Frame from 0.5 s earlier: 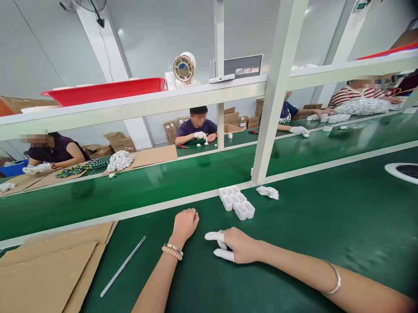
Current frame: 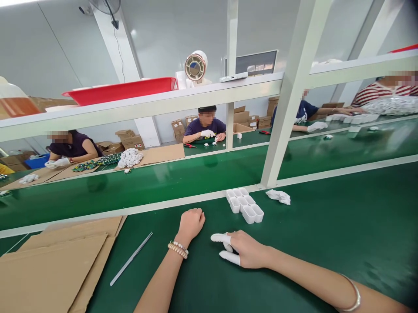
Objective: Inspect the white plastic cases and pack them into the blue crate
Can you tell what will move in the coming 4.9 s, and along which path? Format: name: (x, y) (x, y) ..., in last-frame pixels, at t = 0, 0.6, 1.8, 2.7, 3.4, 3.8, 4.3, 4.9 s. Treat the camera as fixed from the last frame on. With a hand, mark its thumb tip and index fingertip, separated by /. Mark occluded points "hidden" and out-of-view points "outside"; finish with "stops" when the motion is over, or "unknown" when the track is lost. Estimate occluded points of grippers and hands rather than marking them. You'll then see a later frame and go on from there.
left hand: (202, 214)/(201, 220) (233, 188)/(228, 187) unknown
right hand: (223, 255)/(211, 240) (246, 197)/(242, 191) outside unknown

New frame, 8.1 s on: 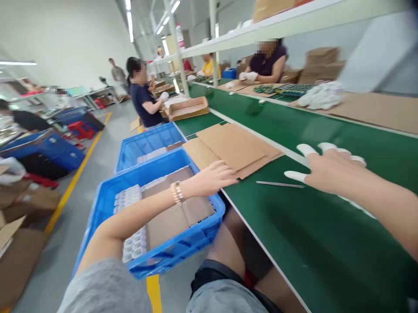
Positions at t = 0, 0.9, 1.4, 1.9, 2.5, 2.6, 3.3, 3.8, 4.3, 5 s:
row of white plastic cases: hidden (135, 219) (137, 220) (138, 218) (150, 209) (152, 206) (208, 154) (379, 216) outside outside
left hand: (221, 189)/(238, 183) (141, 267)/(149, 229) (145, 268)/(151, 232) (146, 264)/(152, 230) (147, 257)/(161, 225) (147, 252)/(162, 220) (172, 192)/(203, 184) (258, 197)/(317, 237) (309, 218)/(383, 290) (340, 212)/(394, 272)

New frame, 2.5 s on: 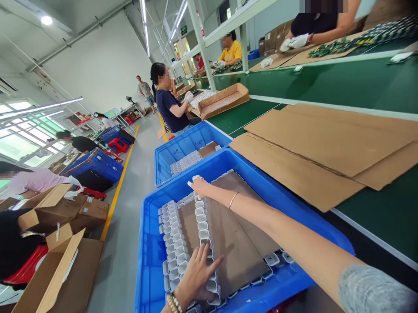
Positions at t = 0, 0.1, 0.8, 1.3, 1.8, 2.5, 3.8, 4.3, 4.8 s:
row of white plastic cases: (204, 233) (207, 230) (370, 147) hidden hidden hidden hidden hidden hidden
left hand: (213, 305)/(222, 255) (212, 297)/(224, 250) (249, 218)/(323, 210) unknown
right hand: (195, 194)/(192, 186) (200, 188)/(196, 180) (414, 82)/outside unknown

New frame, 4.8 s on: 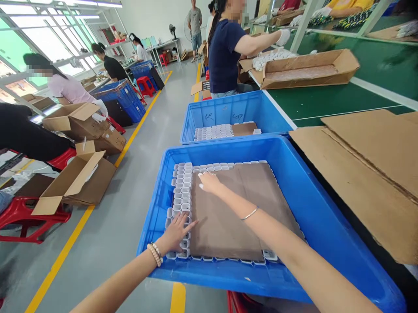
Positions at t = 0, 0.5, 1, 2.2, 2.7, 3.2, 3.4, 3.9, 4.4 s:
right hand: (199, 185)/(200, 179) (185, 175)/(186, 170) (195, 172)/(195, 167) unknown

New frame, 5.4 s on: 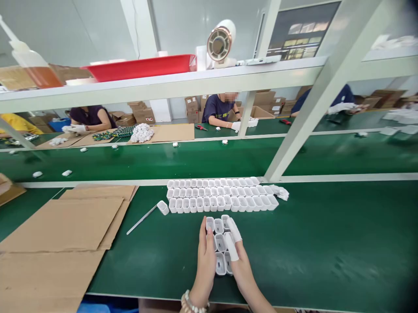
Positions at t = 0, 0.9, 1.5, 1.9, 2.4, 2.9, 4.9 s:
metal tweezers: (142, 219) (137, 217) (133, 221) stops
left hand: (210, 227)/(206, 217) (144, 211)/(141, 207) (163, 201)/(162, 196) (159, 195)/(162, 191) (164, 192)/(166, 187) (163, 191)/(166, 187) outside
right hand: (226, 237)/(226, 222) (268, 196)/(269, 191) (265, 194)/(267, 187) (265, 190)/(265, 182) (264, 190)/(265, 184) (265, 190)/(263, 188) outside

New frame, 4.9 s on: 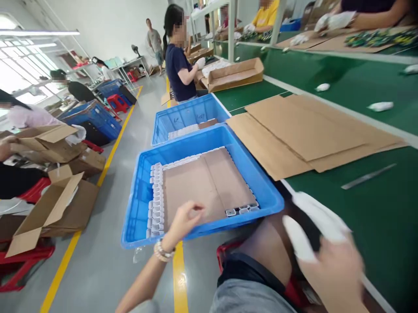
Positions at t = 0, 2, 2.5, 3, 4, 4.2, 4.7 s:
row of white plastic cases: (158, 200) (165, 194) (178, 187) (216, 145) hidden hidden hidden
left hand: (203, 212)/(205, 209) (165, 236)/(177, 205) (169, 230)/(188, 204) (188, 188)/(220, 172) outside outside outside

